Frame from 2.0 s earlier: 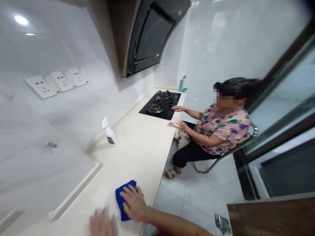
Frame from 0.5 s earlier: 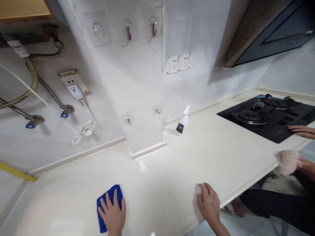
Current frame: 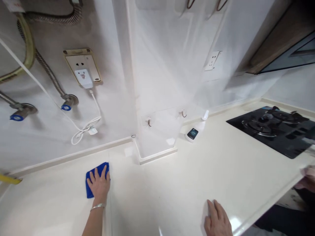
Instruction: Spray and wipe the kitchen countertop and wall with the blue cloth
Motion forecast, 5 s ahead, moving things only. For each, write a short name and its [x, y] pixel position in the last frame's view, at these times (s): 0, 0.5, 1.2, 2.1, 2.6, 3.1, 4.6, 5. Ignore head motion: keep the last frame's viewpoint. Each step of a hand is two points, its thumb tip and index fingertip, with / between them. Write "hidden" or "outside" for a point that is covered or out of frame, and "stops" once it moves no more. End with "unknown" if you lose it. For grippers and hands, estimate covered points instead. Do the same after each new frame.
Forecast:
blue cloth: [97, 180] [96, 161] [126, 152] outside [128, 216] [103, 177] [133, 186] outside
left hand: [108, 173]/[105, 167] [105, 155]/[102, 151] [134, 150]/[133, 145] outside/[145, 225] [140, 212]/[143, 199] [114, 169]/[111, 163] [142, 184]/[144, 174] outside/[136, 225]

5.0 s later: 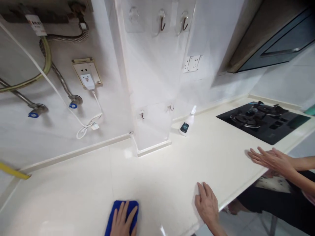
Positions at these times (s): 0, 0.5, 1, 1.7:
blue cloth: [122, 220] [85, 207] [103, 162] [122, 152]
left hand: [129, 221]/[134, 206] [99, 196]/[96, 187] [112, 156]/[111, 151] [129, 149]/[129, 144]

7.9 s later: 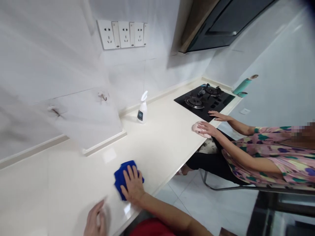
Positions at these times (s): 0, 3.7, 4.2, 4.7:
blue cloth: [128, 179] outside [33, 177] [68, 188]

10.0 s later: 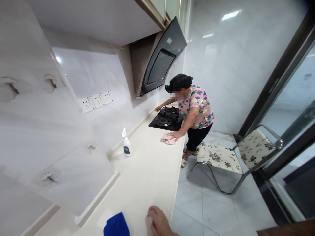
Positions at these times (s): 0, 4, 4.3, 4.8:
blue cloth: [117, 227] [127, 173] [149, 187] [123, 168]
right hand: [154, 228]/[146, 219] [124, 173]/[119, 170] [148, 189]/[139, 181] [119, 167]/[118, 162]

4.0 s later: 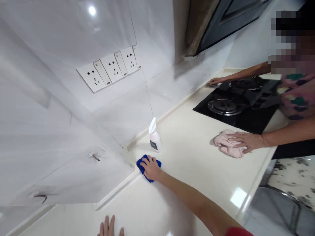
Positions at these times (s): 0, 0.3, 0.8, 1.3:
blue cloth: [149, 168] [174, 201] [146, 159] [140, 154]
right hand: [144, 173]/[140, 165] [172, 208]/[162, 192] [140, 159]/[140, 152] [135, 157]/[130, 154]

